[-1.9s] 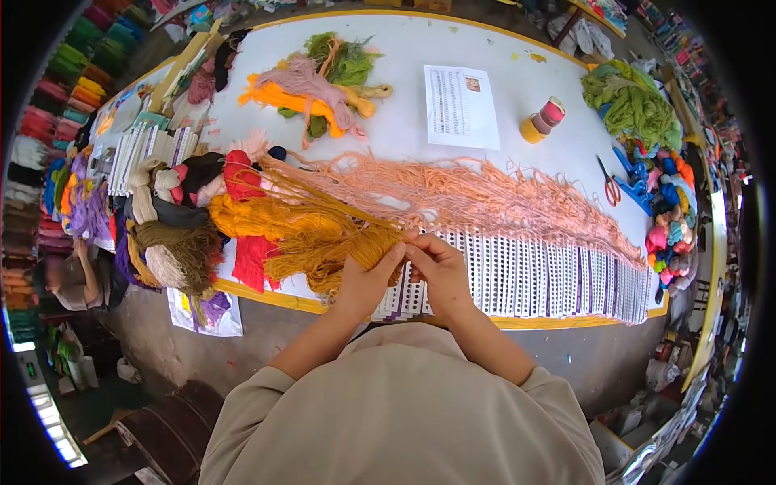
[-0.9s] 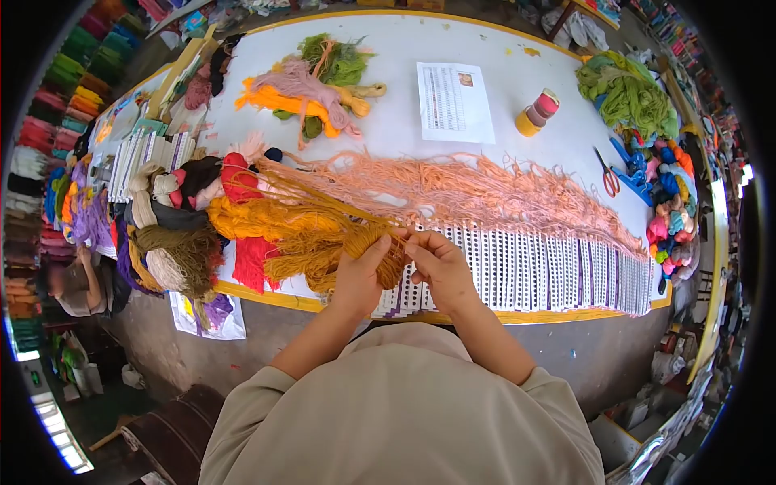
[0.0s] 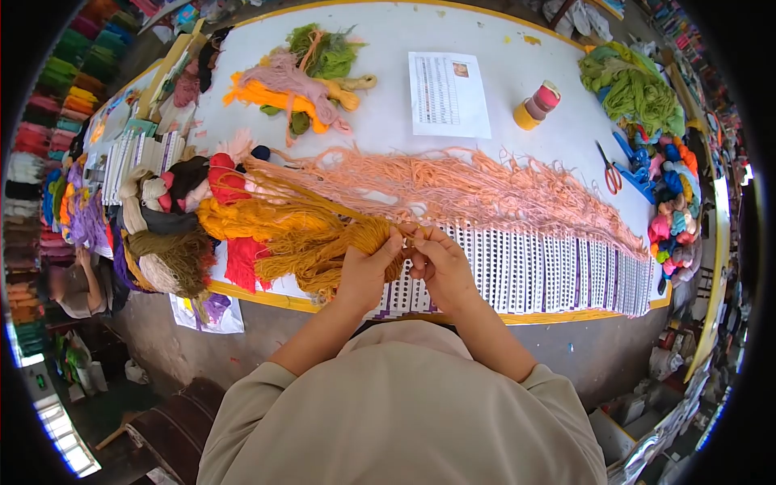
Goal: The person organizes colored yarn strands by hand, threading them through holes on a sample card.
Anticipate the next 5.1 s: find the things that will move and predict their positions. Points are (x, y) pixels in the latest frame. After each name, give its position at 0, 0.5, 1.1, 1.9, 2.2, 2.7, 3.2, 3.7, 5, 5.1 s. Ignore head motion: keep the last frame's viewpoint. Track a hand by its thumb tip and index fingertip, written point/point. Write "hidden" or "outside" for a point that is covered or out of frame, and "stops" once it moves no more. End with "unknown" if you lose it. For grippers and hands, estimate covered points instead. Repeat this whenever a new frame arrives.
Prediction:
mustard yellow yarn bundle: (354, 242) (291, 255) (337, 234) (347, 221) (345, 222) stops
mustard yellow yarn strand: hidden (457, 261) (497, 240) (492, 244) stops
left hand: (401, 238)/(408, 231) (242, 238)/(245, 241) (407, 231)/(403, 239) (402, 223)/(404, 227) (393, 221)/(396, 226) (393, 226)/(393, 232) (390, 227)/(390, 230) (397, 235)/(394, 236) (391, 238)/(384, 237) (397, 238)/(388, 235)
right hand: (419, 238)/(414, 240) (555, 256)/(553, 255) (424, 229)/(424, 227) (416, 234)/(421, 234) stops

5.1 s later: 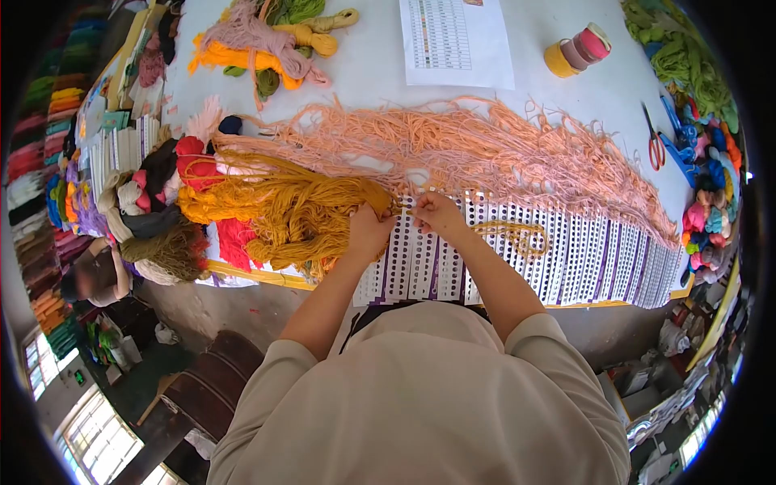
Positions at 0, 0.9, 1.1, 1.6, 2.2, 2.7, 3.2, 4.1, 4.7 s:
mustard yellow yarn bundle: (330, 207) (332, 206) (337, 206) (320, 210) (337, 205) (333, 208) (341, 205) (315, 206) (242, 245)
mustard yellow yarn strand: (504, 229) (503, 229) (504, 230) (504, 231) (504, 230) (505, 229) (504, 232) (397, 211) (356, 214)
left hand: (391, 217)/(381, 212) (400, 214)/(402, 212) (410, 221)/(408, 216) (364, 202)/(371, 201) (416, 214)/(411, 213) (381, 210)/(387, 214) (421, 237)/(422, 235) (331, 200)/(330, 209) (248, 234)/(258, 239)
right hand: (414, 210)/(417, 211) (409, 217)/(418, 213) (410, 216)/(420, 211) (422, 191)/(416, 205) (430, 200)/(420, 204) (418, 211)/(420, 209) (414, 216)/(415, 208) (418, 206)/(417, 203) (402, 215)/(408, 187)

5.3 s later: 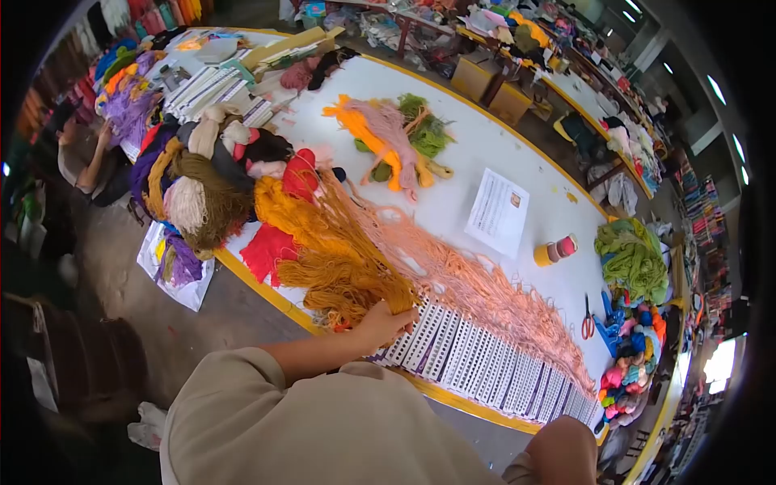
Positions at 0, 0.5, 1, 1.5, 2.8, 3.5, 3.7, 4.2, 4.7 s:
mustard yellow yarn bundle: (358, 285) (357, 295) (398, 317) (423, 327) (429, 317) (430, 319) (430, 321) (433, 276) (445, 301)
left hand: (417, 312)/(412, 325) (423, 300)/(424, 302) (437, 318)/(439, 322) (449, 340)/(445, 346) (461, 338)/(457, 341) (464, 339)/(460, 342) (465, 337)/(460, 341) (444, 257)/(448, 259) (466, 287)/(473, 274)

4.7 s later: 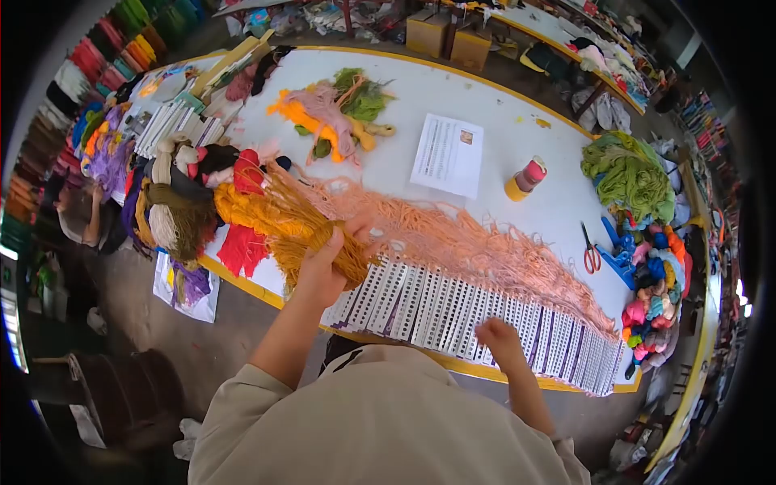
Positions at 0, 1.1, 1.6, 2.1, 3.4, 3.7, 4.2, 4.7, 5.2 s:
mustard yellow yarn bundle: (325, 249) (287, 226) (331, 218) (356, 228) (301, 231) (335, 242) (350, 236) (355, 233) (331, 235)
mustard yellow yarn strand: hidden hidden hidden hidden hidden (493, 281) (461, 281) (458, 285) (377, 258)
left hand: (333, 228)/(363, 217) (306, 225)/(337, 223) (360, 222)/(376, 220) (387, 231)/(403, 231) (251, 192)/(263, 191) (385, 258)/(385, 262) (397, 259)/(395, 263) (389, 252)/(393, 254) (326, 220)/(327, 222)
right hand: (477, 332)/(479, 333) (342, 240)/(342, 244) (381, 237)/(380, 241) (397, 247)/(398, 247) (585, 344)/(584, 342) (446, 277)/(445, 272) (404, 261)/(406, 260) (403, 266)/(406, 265) (395, 273)/(397, 271)

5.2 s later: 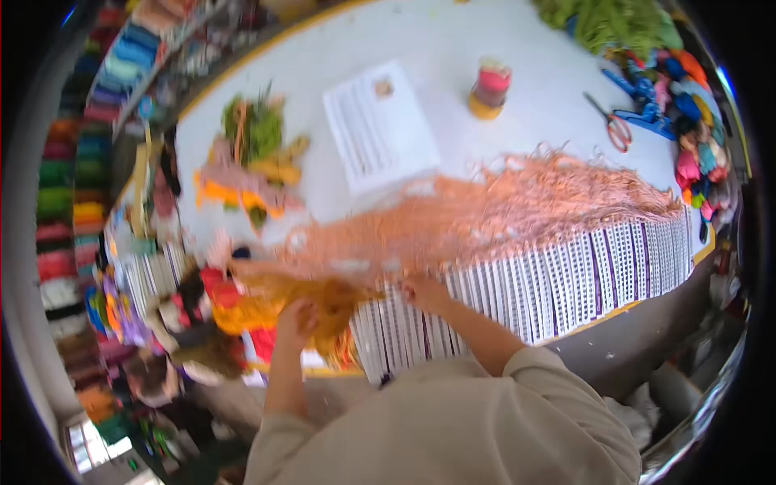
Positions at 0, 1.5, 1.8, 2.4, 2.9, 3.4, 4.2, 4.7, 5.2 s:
mustard yellow yarn bundle: (318, 309) outside outside hidden hidden hidden hidden hidden hidden
right hand: (405, 297)/(407, 290) (494, 454)/(490, 452) outside/(515, 484) outside outside unknown

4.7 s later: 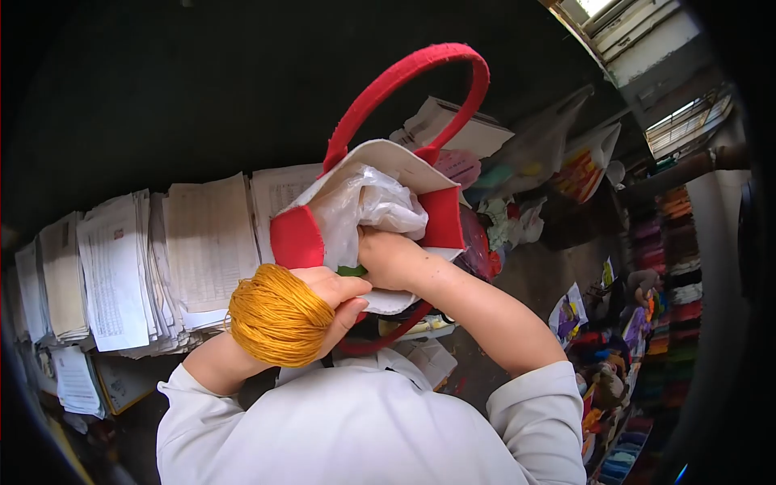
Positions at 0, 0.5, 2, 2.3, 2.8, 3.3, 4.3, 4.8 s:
mustard yellow yarn bundle: (279, 316) (332, 263) (353, 248) (355, 245) (353, 243) (349, 241) (324, 260) hidden
white tote bag with red handles: (367, 228) (367, 218) (356, 235) (358, 231) (357, 228) (353, 231) (344, 210) (344, 210)
green cucumber piece: (352, 269) (405, 247) (398, 275) (401, 276) (403, 271) (401, 265) outside hidden
left hand: (361, 302)/(366, 291) (386, 274)/(381, 253) (393, 298)/(386, 262) (392, 286)/(397, 249) (379, 270)/(385, 253) (386, 284)/(375, 249) (358, 231)/(362, 238) unknown
right hand: (359, 278)/(355, 225) (398, 262)/(395, 231) (394, 295)/(394, 265) (401, 291)/(394, 266) (404, 286)/(390, 260) (408, 280)/(398, 255) outside unknown

